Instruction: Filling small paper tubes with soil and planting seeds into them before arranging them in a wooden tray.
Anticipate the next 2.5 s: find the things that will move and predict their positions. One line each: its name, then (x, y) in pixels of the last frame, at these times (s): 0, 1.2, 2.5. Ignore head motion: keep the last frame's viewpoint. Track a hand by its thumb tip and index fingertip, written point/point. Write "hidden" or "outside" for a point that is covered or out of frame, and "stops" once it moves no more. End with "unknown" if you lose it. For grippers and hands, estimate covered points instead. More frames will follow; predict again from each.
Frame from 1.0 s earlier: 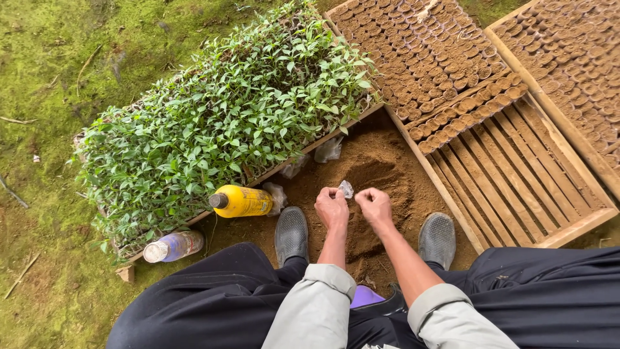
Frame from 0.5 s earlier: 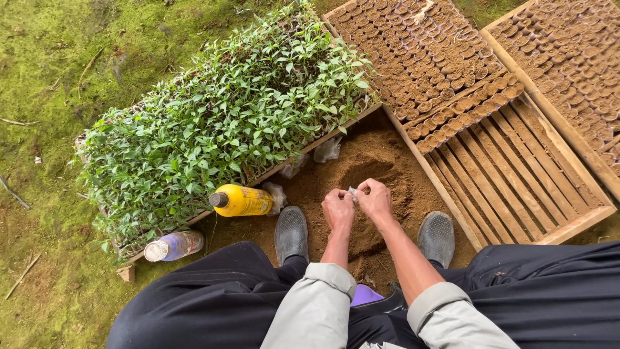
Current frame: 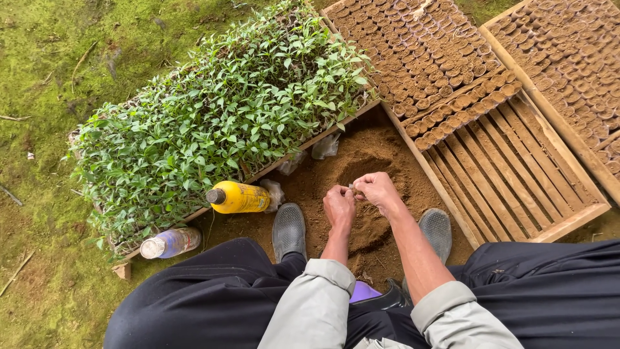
small translucent white seedling tube: (353, 189) (345, 190) (341, 180)
left hand: (350, 193)/(353, 193) (343, 189)/(350, 193) (333, 176)/(337, 172)
right hand: (355, 186)/(353, 183) (364, 193)/(362, 193) (357, 175)/(350, 185)

